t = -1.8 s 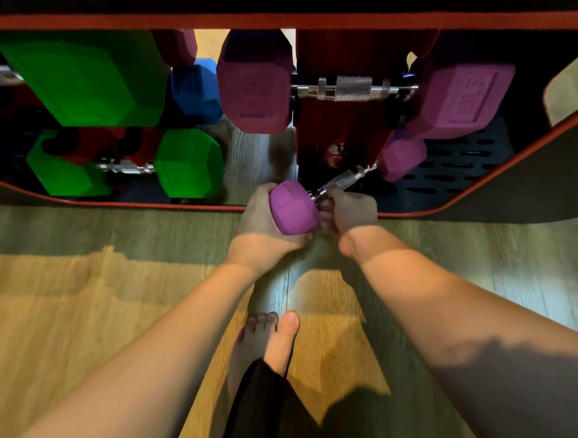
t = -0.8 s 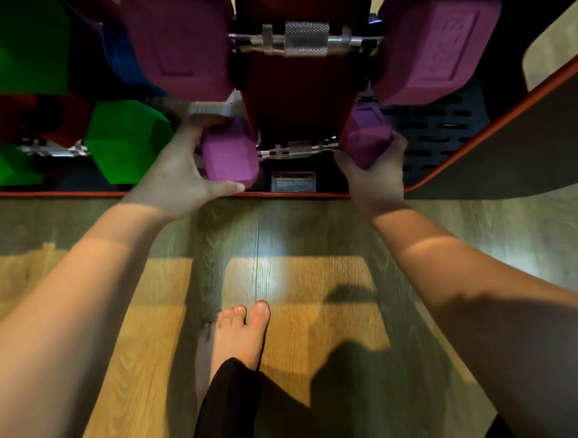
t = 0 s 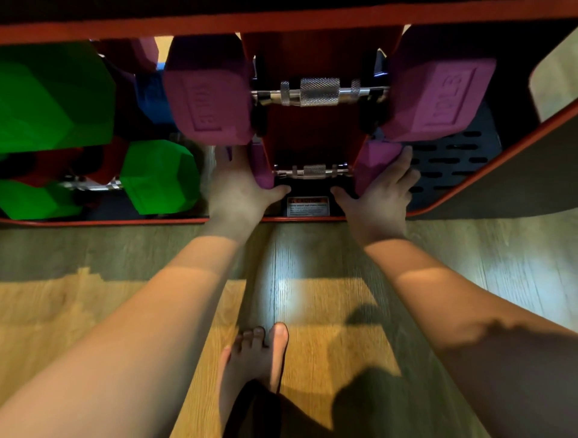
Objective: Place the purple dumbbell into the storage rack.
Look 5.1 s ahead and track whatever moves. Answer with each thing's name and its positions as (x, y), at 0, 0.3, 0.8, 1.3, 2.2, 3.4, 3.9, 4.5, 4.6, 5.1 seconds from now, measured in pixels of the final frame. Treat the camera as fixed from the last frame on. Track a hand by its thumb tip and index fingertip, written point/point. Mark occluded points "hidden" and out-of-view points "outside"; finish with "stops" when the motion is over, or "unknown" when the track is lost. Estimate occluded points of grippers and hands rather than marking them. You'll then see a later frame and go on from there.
left hand: (289, 188)/(247, 145) (290, 188)/(245, 145) (288, 187)/(246, 149) (274, 217)/(240, 165) unknown
right hand: (333, 187)/(409, 152) (333, 187)/(407, 150) (334, 186)/(407, 148) (341, 213)/(391, 175) unknown

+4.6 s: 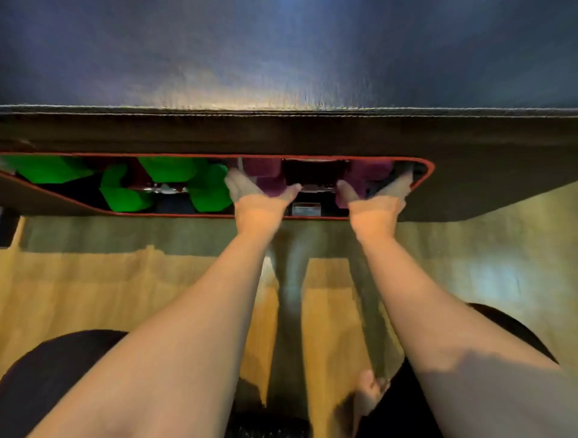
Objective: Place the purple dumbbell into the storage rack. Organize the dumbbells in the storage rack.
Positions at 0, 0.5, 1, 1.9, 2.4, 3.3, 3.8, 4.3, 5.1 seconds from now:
small purple dumbbell: (312, 189) (312, 189) (312, 189) (309, 189) (310, 189) (309, 188) (309, 189) (349, 109) hidden
left hand: (297, 185)/(232, 173) (291, 166)/(233, 153) (296, 172)/(229, 156) (293, 191)/(255, 172) (292, 192)/(258, 173) (292, 192)/(255, 171) (297, 197)/(249, 175) (346, 190)/(300, 188) unknown
right hand: (338, 182)/(394, 173) (335, 169)/(393, 152) (346, 168)/(392, 156) (325, 195)/(369, 177) (324, 196)/(370, 177) (325, 195)/(369, 175) (320, 200)/(370, 179) (418, 215)/(427, 208) unknown

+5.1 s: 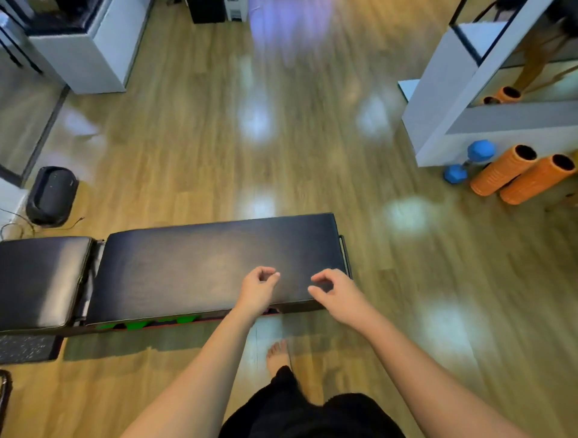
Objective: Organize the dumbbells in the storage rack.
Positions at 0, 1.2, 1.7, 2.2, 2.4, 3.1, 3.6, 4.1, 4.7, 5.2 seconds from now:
left hand: (277, 274)/(276, 274) (342, 151)/(342, 153) (282, 113)/(281, 115) (253, 104)/(251, 104) (240, 117)/(237, 118) (203, 147)/(200, 146) (237, 230)/(255, 238) (241, 252)/(269, 258) (245, 250)/(273, 255) (247, 259)/(266, 266)
right hand: (308, 289)/(310, 281) (383, 112)/(377, 114) (296, 77)/(291, 81) (244, 65)/(239, 72) (230, 81)/(226, 88) (175, 132)/(174, 140) (214, 228)/(202, 238) (226, 255)/(197, 262) (223, 251)/(192, 258) (232, 261)/(214, 272)

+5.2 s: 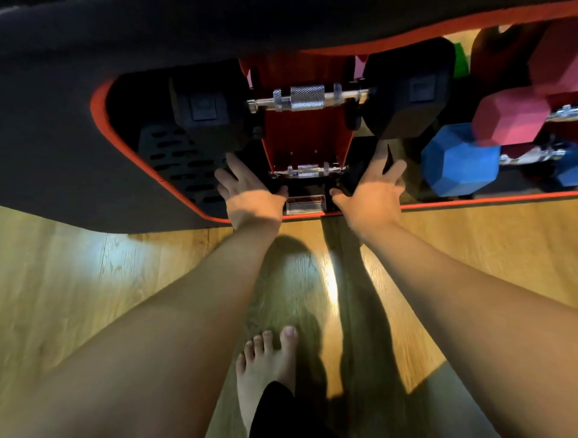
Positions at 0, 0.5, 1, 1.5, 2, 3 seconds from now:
left hand: (292, 202)/(238, 182) (293, 243)/(251, 240) outside/(542, 88) outside/(568, 119) outside/(561, 125) (555, 129)/(500, 146)
right hand: (334, 188)/(381, 145) (368, 174)/(419, 147) outside outside outside outside

